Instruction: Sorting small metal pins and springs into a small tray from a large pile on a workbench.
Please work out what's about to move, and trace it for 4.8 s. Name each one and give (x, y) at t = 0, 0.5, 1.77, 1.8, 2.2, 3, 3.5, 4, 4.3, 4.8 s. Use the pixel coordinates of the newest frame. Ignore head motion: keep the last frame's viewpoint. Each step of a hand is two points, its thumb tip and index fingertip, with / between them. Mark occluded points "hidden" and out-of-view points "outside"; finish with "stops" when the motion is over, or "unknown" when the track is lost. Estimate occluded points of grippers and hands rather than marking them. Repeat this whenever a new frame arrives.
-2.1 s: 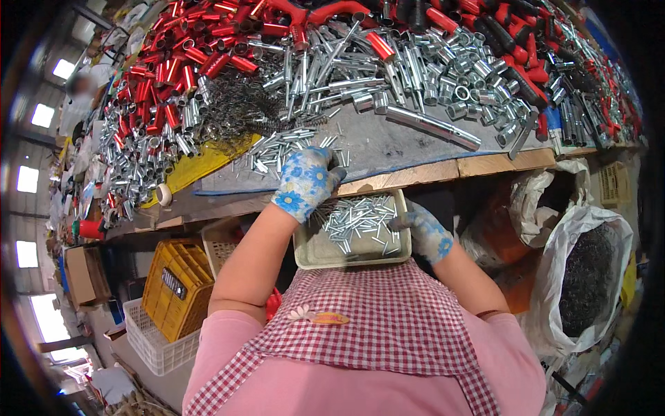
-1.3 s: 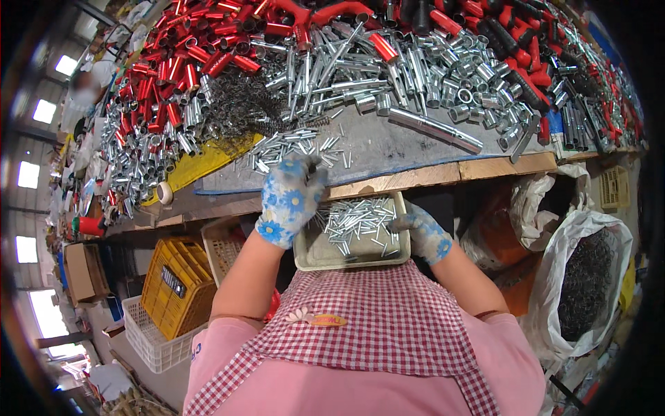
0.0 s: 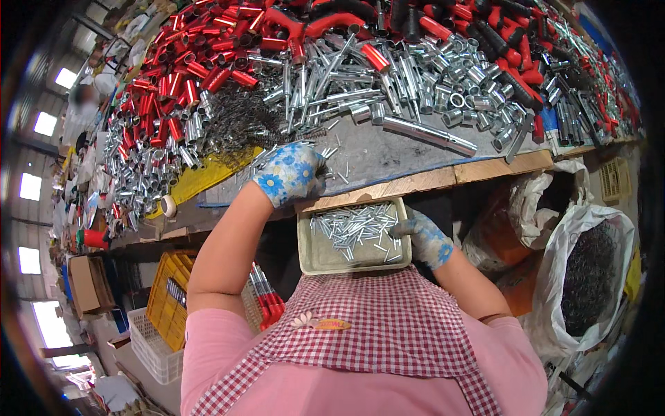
left hand: (318, 181)/(311, 177) (306, 179)/(299, 171) (321, 159)/(319, 150) (321, 159)/(319, 149) (301, 147)/(298, 138) (320, 163)/(311, 157) (335, 129)/(325, 124) (346, 179)/(340, 172) (341, 135)/(331, 130) (334, 137)/(325, 131)

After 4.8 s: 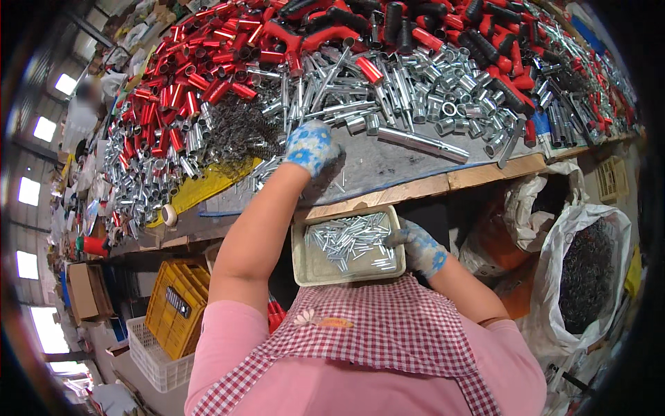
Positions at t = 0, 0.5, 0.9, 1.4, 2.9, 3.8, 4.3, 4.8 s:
small beige plastic tray: (348, 246) (348, 248) (350, 248) (350, 247) (337, 250) stops
left hand: (332, 147)/(324, 142) (333, 194)/(335, 185) (351, 215)/(346, 205) (349, 184)/(338, 177) (282, 184)/(298, 166) (289, 189)/(304, 161) (308, 198)/(310, 169) (303, 185)/(309, 169)
right hand: (388, 242)/(370, 217) (389, 243)/(369, 218) (392, 243)/(370, 217) (391, 244)/(369, 218) (376, 245)/(357, 219) stops

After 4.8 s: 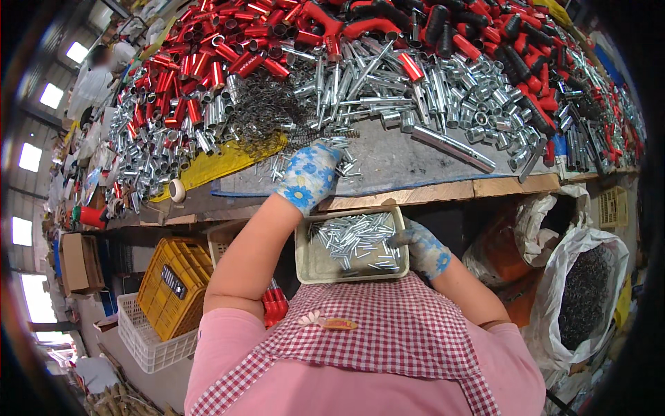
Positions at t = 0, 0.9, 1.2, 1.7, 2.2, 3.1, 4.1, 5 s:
left hand: (326, 174)/(334, 158) (355, 211)/(354, 194) (327, 171)/(344, 150) (328, 182)/(334, 172) (331, 166)/(336, 161) (339, 156)/(339, 139) (337, 138)/(331, 131) (315, 165)/(333, 144)

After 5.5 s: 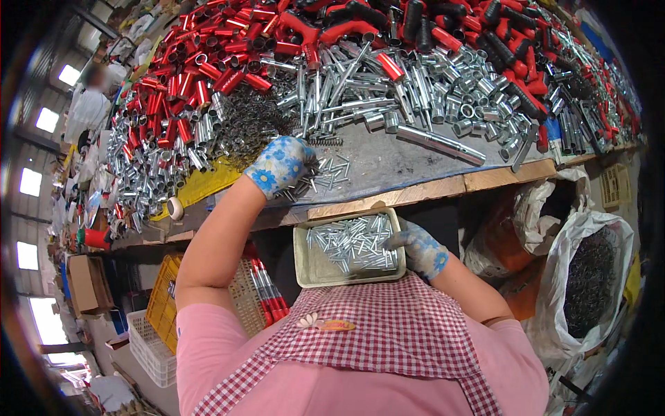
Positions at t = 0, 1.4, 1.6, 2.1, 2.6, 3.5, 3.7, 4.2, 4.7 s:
left hand: (300, 172)/(306, 163) (312, 187)/(312, 170) (313, 181)/(314, 170) (331, 218)/(331, 198) (293, 190)/(305, 168) (302, 184)/(300, 172) (295, 180)/(294, 174) (333, 229)/(333, 215) (253, 184)/(248, 171)

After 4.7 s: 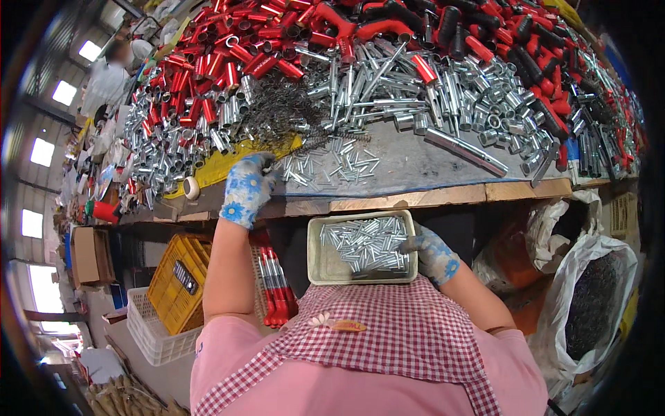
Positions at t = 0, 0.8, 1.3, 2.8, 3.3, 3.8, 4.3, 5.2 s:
left hand: (276, 171)/(272, 157) (304, 185)/(312, 179) (306, 183)/(315, 169) (313, 193)/(317, 188) (323, 189)/(320, 185) (318, 183)/(314, 178) (326, 211)/(321, 202) (343, 158)/(331, 149)

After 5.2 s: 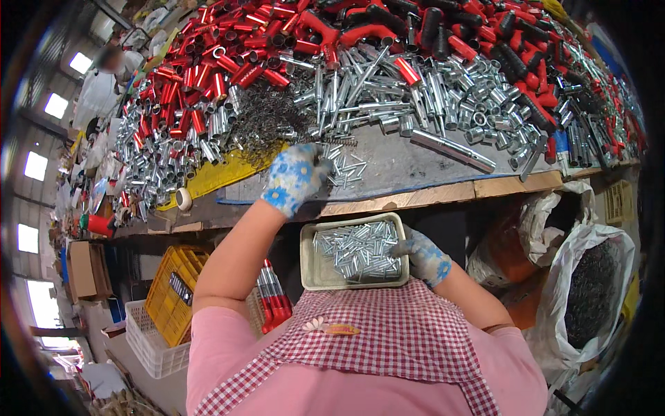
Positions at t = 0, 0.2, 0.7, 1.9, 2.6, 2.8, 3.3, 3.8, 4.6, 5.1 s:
left hand: (331, 163)/(319, 155) (347, 163)/(326, 158) (344, 161)/(336, 152) (358, 225)/(354, 205) (319, 182)/(315, 177) (318, 178)/(314, 173) (337, 182)/(331, 170) (336, 174)/(318, 170) (325, 175)/(318, 169) (326, 173)/(317, 165)

